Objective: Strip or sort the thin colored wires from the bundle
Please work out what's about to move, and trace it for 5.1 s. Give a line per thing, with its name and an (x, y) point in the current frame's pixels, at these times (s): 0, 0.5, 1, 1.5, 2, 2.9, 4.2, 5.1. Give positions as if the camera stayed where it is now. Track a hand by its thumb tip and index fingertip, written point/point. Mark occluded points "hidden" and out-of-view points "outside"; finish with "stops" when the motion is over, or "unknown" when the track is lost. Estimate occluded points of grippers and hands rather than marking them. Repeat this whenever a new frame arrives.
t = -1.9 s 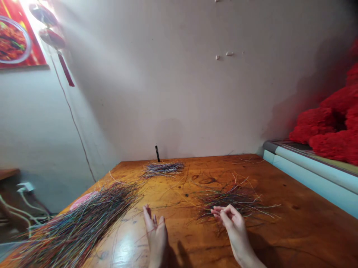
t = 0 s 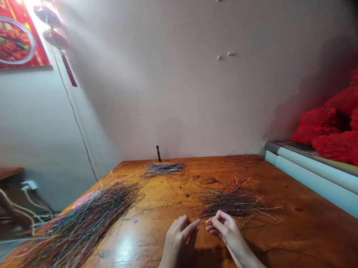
thin orange-yellow wire: (205, 219) (204, 218) (193, 214) (184, 212) (201, 231) (202, 225) (155, 202) (203, 227)
left hand: (197, 228)/(201, 222) (193, 225)/(198, 222) (185, 222)/(190, 218) (181, 218)/(185, 214) (198, 237)/(199, 241) (200, 228)/(206, 238) (155, 209)/(155, 202) (200, 231)/(206, 234)
right hand: (211, 216)/(216, 225) (214, 213)/(218, 223) (212, 215)/(214, 220) (214, 219)/(212, 213) (207, 233)/(201, 240) (207, 225)/(204, 230) (209, 228)/(205, 222) (206, 227)/(204, 227)

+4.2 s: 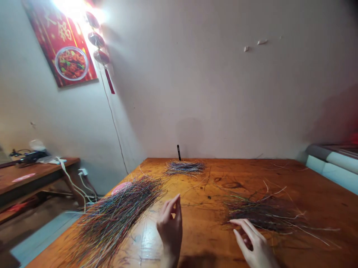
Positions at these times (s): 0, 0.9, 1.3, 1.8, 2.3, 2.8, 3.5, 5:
thin orange-yellow wire: (180, 196) (228, 230) (229, 224) (229, 224) (229, 227) (231, 231) stops
left hand: (180, 203)/(180, 197) (225, 233)/(231, 237) (227, 229)/(231, 236) (228, 228)/(230, 237) (230, 229)/(232, 237) (231, 235)/(236, 239) (229, 231)/(232, 236) (227, 233)/(231, 235)
right hand: (235, 232)/(230, 225) (232, 230)/(229, 230) (236, 228)/(229, 226) (235, 228)/(230, 227) (235, 233)/(230, 231) (234, 231)/(231, 235) (232, 230)/(231, 237) (230, 229)/(238, 241)

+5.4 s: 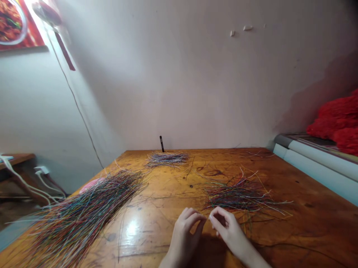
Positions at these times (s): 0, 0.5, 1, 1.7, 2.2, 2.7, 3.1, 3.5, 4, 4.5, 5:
thin orange-yellow wire: (208, 217) (206, 219) (207, 223) (207, 219) (207, 215) (207, 216) (207, 215) (207, 214) (207, 216) (203, 211) (202, 210)
left hand: (205, 220)/(207, 224) (205, 222)/(207, 226) (204, 221)/(207, 230) (204, 221)/(206, 225) (202, 219)/(206, 220) (204, 219)/(207, 226) (204, 219)/(205, 224) (202, 221)/(205, 222) (206, 221)/(208, 226) (204, 215)/(203, 219) (201, 211)/(200, 215)
right hand: (209, 217)/(210, 224) (211, 222)/(208, 226) (214, 221)/(211, 231) (212, 221)/(210, 226) (211, 214)/(209, 215) (209, 216)/(207, 217) (211, 213)/(208, 211) (212, 214)/(208, 209) (212, 217)/(208, 212) (219, 223)/(206, 207) (216, 225)/(207, 202)

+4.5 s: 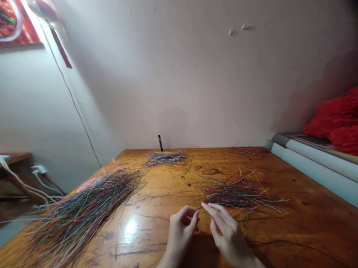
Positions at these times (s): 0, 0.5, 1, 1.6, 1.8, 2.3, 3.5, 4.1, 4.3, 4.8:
thin orange-yellow wire: (200, 209) (199, 208) (200, 211) (204, 214) (203, 214) (201, 215) (204, 211) (204, 217) (204, 218) (205, 234)
left hand: (201, 213)/(200, 217) (198, 209)/(197, 213) (201, 214)/(202, 219) (202, 220)/(205, 223) (201, 219)/(203, 223) (200, 216)/(202, 222) (202, 216)/(205, 212) (204, 218)/(206, 218) (203, 220)/(205, 222) (205, 234)/(207, 238)
right hand: (216, 221)/(203, 205) (213, 223)/(204, 200) (212, 225)/(210, 195) (209, 212)/(205, 220) (208, 215)/(204, 217) (208, 221)/(202, 222) (210, 214)/(207, 217) (208, 214)/(206, 217) (207, 216)/(206, 220) (207, 223)/(203, 229)

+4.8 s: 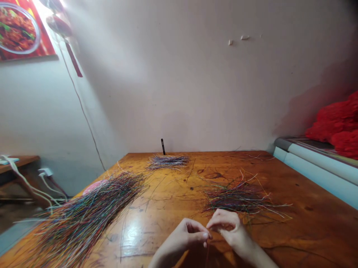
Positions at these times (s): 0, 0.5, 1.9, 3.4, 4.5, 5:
thin orange-yellow wire: (209, 237) (206, 235) (204, 231) (206, 232) (207, 221) (214, 211)
left hand: (208, 237)/(210, 241) (209, 236)/(210, 238) (207, 226)/(209, 236) (208, 227)/(207, 238) (207, 226)/(205, 224) (203, 229)/(205, 222)
right hand: (210, 226)/(207, 232) (210, 226)/(206, 231) (211, 222)/(208, 230) (211, 223)/(209, 231) (212, 217)/(210, 223) (216, 212)/(217, 217)

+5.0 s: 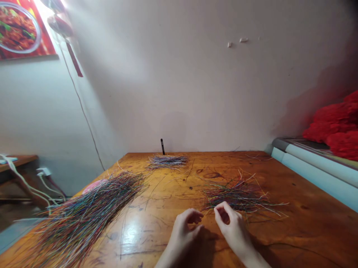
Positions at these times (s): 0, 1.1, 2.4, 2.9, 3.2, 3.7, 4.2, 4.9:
thin orange-yellow wire: (213, 209) (207, 214) (203, 214) (203, 215) (204, 215) (204, 216) stops
left hand: (202, 226)/(203, 220) (200, 221)/(207, 218) (197, 217)/(200, 220) (199, 217)/(201, 221) (200, 219)/(203, 221) (200, 218)/(202, 222) (200, 217)/(201, 223) (202, 220)/(203, 224)
right hand: (215, 211)/(215, 215) (210, 216)/(210, 223) (211, 221)/(205, 217) (211, 222)/(203, 217) (211, 223)/(204, 218) (212, 222)/(205, 220) (208, 218)/(207, 224) (208, 216)/(210, 224)

